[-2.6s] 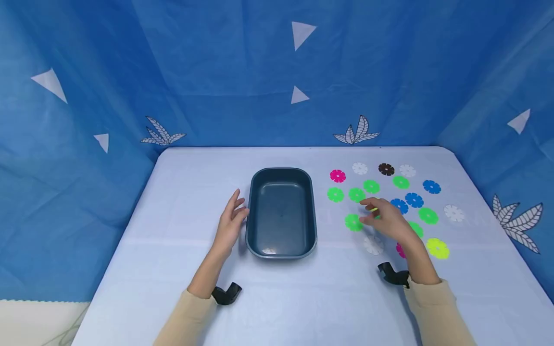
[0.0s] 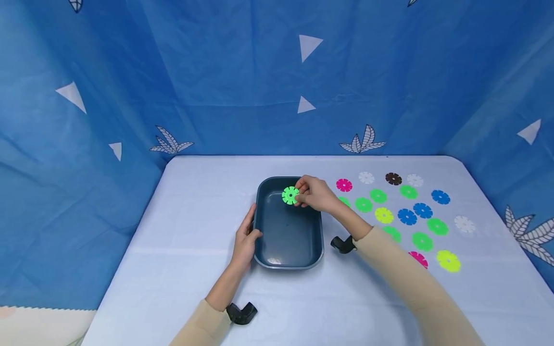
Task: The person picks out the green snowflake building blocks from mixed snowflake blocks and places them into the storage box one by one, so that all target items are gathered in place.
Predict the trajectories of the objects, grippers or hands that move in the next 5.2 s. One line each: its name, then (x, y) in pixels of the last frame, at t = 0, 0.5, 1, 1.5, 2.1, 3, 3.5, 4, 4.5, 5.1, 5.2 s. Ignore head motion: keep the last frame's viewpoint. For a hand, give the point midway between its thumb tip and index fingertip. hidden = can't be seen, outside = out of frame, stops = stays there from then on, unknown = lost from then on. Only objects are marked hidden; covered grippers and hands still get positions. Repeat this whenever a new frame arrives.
green snowflake block: (291, 195) (278, 202) stops
green snowflake block: (344, 203) (344, 203) (344, 203) (344, 203) (344, 203) (344, 203) (344, 203) (343, 204) (342, 204) (333, 191) (327, 191)
right hand: (295, 194) (282, 201) (281, 200) (281, 200) (279, 195) (350, 193) (347, 202) (346, 205) (347, 204) (339, 189) (332, 189)

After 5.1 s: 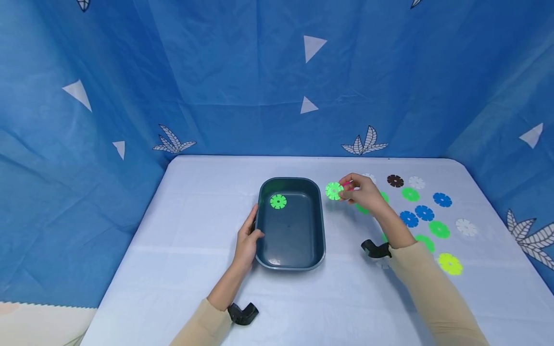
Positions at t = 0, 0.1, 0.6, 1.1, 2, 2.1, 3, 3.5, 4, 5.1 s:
green snowflake block: (334, 191) (328, 190) (291, 201) (280, 214) (278, 217) stops
right hand: (340, 189) (333, 189) (294, 200) (282, 213) (282, 216) (282, 216) (304, 199) (363, 189) (371, 197) (369, 206)

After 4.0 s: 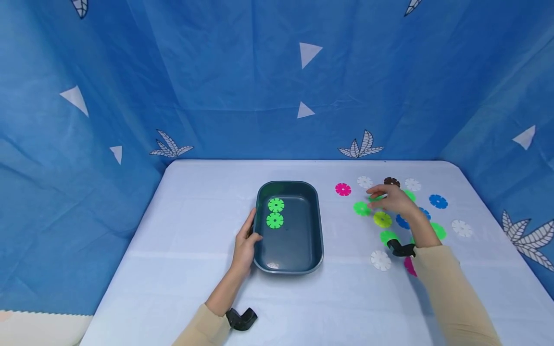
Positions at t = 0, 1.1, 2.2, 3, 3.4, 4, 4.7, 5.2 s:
green snowflake block: (362, 209) (362, 207) (300, 209) (274, 235) stops
right hand: (369, 200) (367, 209) (306, 207) (277, 234) (277, 235) (277, 236) (277, 237) (292, 217)

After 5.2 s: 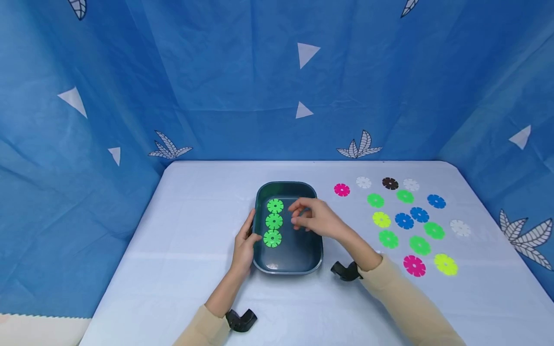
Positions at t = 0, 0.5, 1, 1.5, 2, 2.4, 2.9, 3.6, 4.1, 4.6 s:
green snowflake block: (376, 200) (376, 200) (376, 200) (375, 200) (376, 198) (363, 195) (321, 200) (276, 247) (273, 256) (273, 257)
right hand: (291, 217) (367, 190) (381, 193) (378, 201) (382, 196) (370, 193) (328, 200) (279, 246) (277, 255) (278, 256)

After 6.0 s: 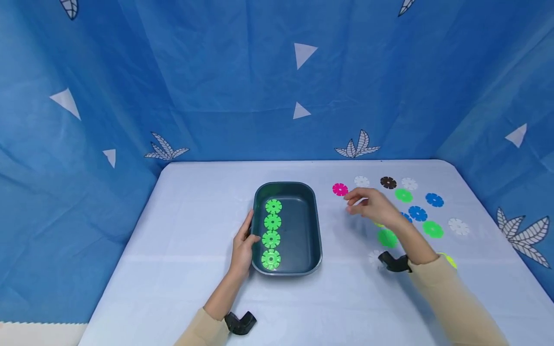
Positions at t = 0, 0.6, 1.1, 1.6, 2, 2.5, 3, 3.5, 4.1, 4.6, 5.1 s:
green snowflake block: (403, 195) (403, 195) (403, 195) (405, 195) (404, 194) (363, 194) (305, 223) (291, 248) (291, 255) stops
right hand: (347, 205) (412, 187) (410, 195) (413, 196) (414, 192) (370, 190) (311, 219) (292, 244) (291, 253) (291, 254) (308, 233)

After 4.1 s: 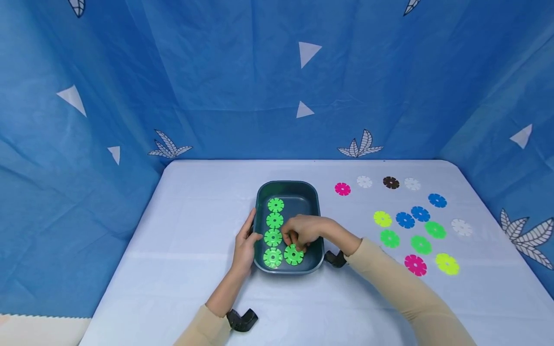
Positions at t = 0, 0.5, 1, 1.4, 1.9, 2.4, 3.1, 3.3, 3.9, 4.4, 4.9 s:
green snowflake block: (390, 238) (390, 238) (390, 238) (390, 238) (390, 238) (390, 237) (389, 233) (381, 226) (310, 216) (293, 230) (293, 236)
right hand: (293, 251) (293, 252) (311, 231) (374, 230) (395, 235) (391, 239) (394, 231) (387, 224) (315, 215) (295, 226) (295, 233)

